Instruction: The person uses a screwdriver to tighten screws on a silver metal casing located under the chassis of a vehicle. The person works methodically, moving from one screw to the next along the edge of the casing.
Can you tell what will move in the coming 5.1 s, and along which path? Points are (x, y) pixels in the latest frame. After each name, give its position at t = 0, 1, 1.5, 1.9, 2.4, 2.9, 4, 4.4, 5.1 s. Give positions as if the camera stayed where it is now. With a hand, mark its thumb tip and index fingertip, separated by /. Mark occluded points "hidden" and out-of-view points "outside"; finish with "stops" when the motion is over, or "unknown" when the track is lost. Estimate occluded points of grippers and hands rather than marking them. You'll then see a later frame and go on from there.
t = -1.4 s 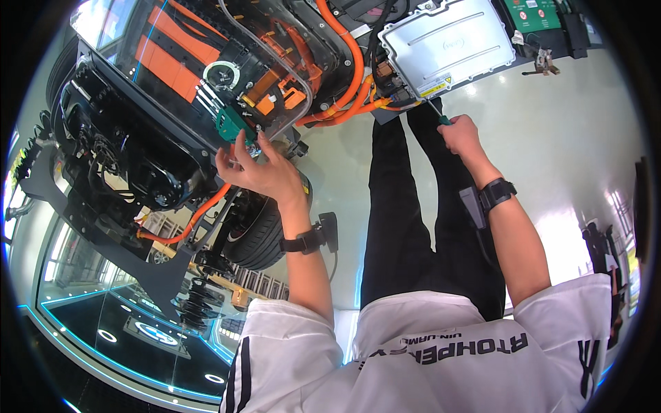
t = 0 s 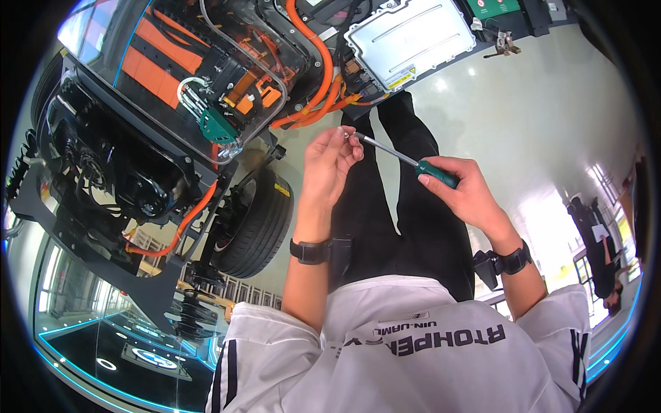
green-handled screwdriver: (415, 163) (532, 109) (531, 90) (495, 73) (492, 70) (486, 67) (493, 55) stops
small silver screw: (347, 134) (482, 97) (497, 62) (469, 47) (466, 45) (464, 46) (480, 31) (480, 30) (475, 32)
left hand: (340, 130)/(351, 130) (483, 89)/(478, 94) (493, 53)/(497, 62) (465, 44)/(475, 47) (463, 44)/(472, 47) (461, 45)/(473, 49) (483, 51)/(495, 56) (491, 50)/(499, 58) (493, 51)/(500, 59)
right hand: (425, 176)/(424, 169) (546, 121)/(541, 105) (542, 105)/(536, 94) (505, 81)/(503, 71) (503, 76)/(501, 68) (497, 69)/(496, 65) (498, 52)/(494, 53) (508, 56)/(503, 64) (505, 65)/(507, 72)

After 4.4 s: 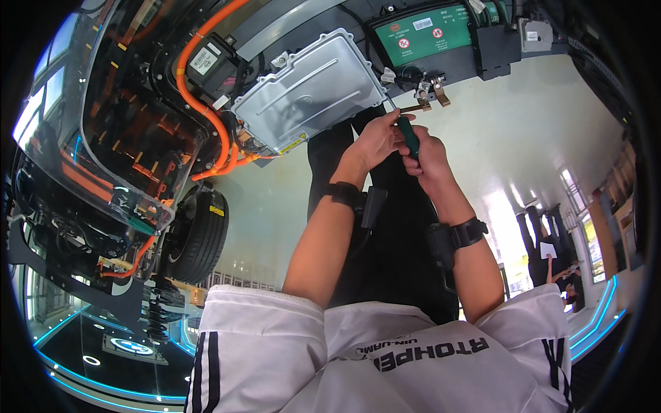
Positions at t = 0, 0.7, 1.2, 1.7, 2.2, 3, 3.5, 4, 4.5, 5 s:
right hand: (414, 127)/(404, 138) (409, 136)/(415, 138) (412, 129)/(408, 141) (414, 137)/(416, 145) (411, 139)/(413, 145) (415, 141)/(420, 145) (416, 139)/(409, 144) (421, 135)/(407, 147) (416, 136)/(407, 148) (420, 134)/(413, 146)

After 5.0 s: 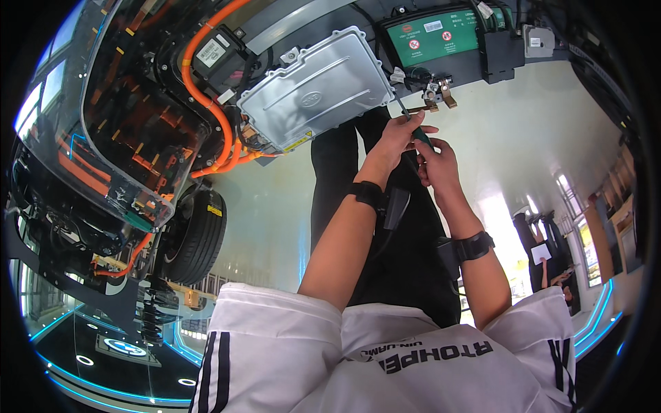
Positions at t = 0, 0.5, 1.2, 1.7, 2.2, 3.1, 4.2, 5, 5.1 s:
green-handled screwdriver: (412, 124) (411, 123) (411, 122) (412, 123) (411, 124) (412, 123) (408, 111) (413, 114) (417, 110)
left hand: (417, 113)/(423, 119) (411, 111)/(421, 116) (413, 118)/(422, 118) (416, 116)/(422, 119) (412, 120)/(420, 123) (409, 115)/(421, 119) (403, 101)/(414, 114) (166, 223)/(162, 222) (155, 218)/(147, 220)
right hand: (429, 134)/(421, 146) (422, 137)/(416, 145) (424, 136)/(413, 146) (426, 137)/(416, 149) (420, 139)/(420, 145) (421, 139)/(414, 149) (419, 118)/(410, 123) (414, 121)/(425, 123) (416, 116)/(427, 119)

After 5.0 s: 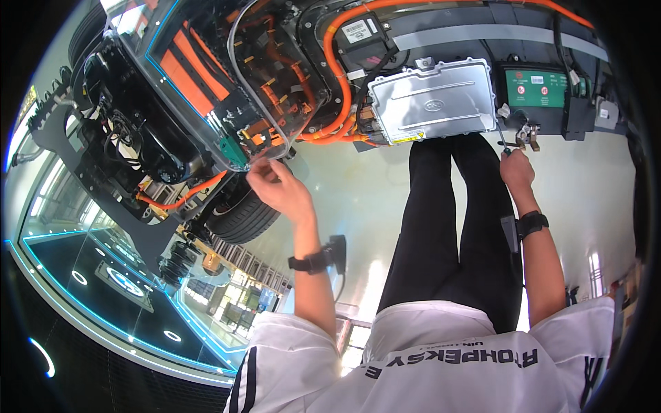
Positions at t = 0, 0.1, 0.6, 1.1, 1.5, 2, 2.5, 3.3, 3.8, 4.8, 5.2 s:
green-handled screwdriver: (505, 147) (509, 145) (511, 151) (504, 143) (504, 172) (512, 179) (513, 176) (511, 160) (504, 139) (499, 126) (504, 126)
small silver screw: hidden hidden hidden (381, 124) (469, 128) (486, 132) (485, 133) (489, 120) (490, 105) (497, 97) (501, 95)
left hand: (275, 160)/(269, 158) (261, 153)/(250, 152) (249, 123)/(244, 127) (380, 128)/(379, 129) (472, 133)/(471, 137) (481, 130)/(489, 132) (479, 130)/(487, 131) (487, 116)/(492, 119) (486, 100)/(493, 103) (488, 103)/(499, 112) (496, 111)/(504, 125)
right hand: (505, 153)/(512, 158) (507, 149)/(514, 155) (509, 138)/(509, 147) (506, 135)/(499, 144) (508, 162)/(496, 174) (516, 188)/(511, 194) (516, 186)/(515, 184) (513, 174)/(512, 167) (513, 154)/(516, 142) (505, 132)/(499, 132) (510, 124)/(502, 125)

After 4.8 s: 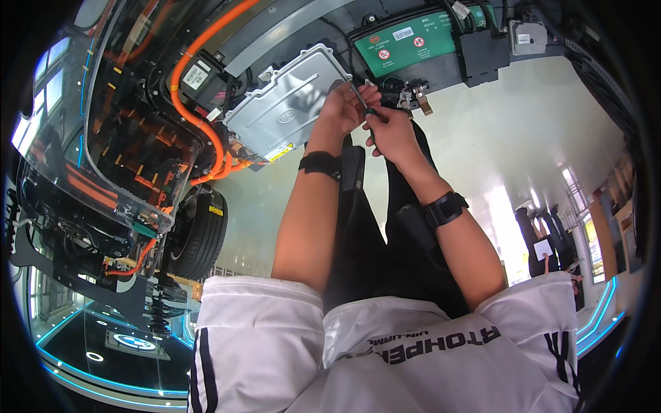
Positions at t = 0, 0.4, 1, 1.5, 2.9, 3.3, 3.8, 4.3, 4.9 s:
small silver screw: (349, 80) (349, 78) (345, 80) (344, 78) (341, 80) (345, 79) (343, 78) (340, 81) (335, 83)
left hand: (351, 84)/(367, 89) (354, 95)/(370, 106) (370, 95)/(383, 111) (363, 96)/(382, 107) (365, 88)/(382, 92) stops
right hand: (368, 116)/(365, 117) (368, 106)/(360, 110) (368, 115)/(377, 121) (373, 114)/(379, 119) (369, 105)/(375, 112) (374, 113)/(385, 109) (367, 99)/(377, 98) (360, 113)/(383, 100) (369, 96)/(370, 110)

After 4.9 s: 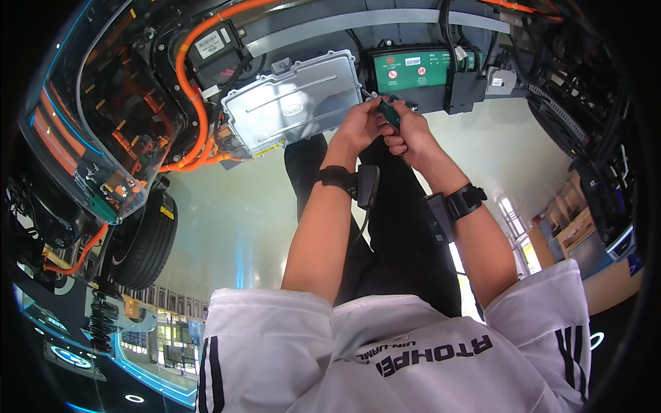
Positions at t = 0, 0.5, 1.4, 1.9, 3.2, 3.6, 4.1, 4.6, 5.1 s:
right hand: (389, 102)/(382, 116) (380, 125)/(392, 121) (386, 119)/(383, 127) (390, 121)/(393, 128) (391, 115)/(383, 129) (388, 119)/(383, 132) (394, 119)/(384, 132) (385, 120)/(383, 133) (390, 119)/(386, 128)

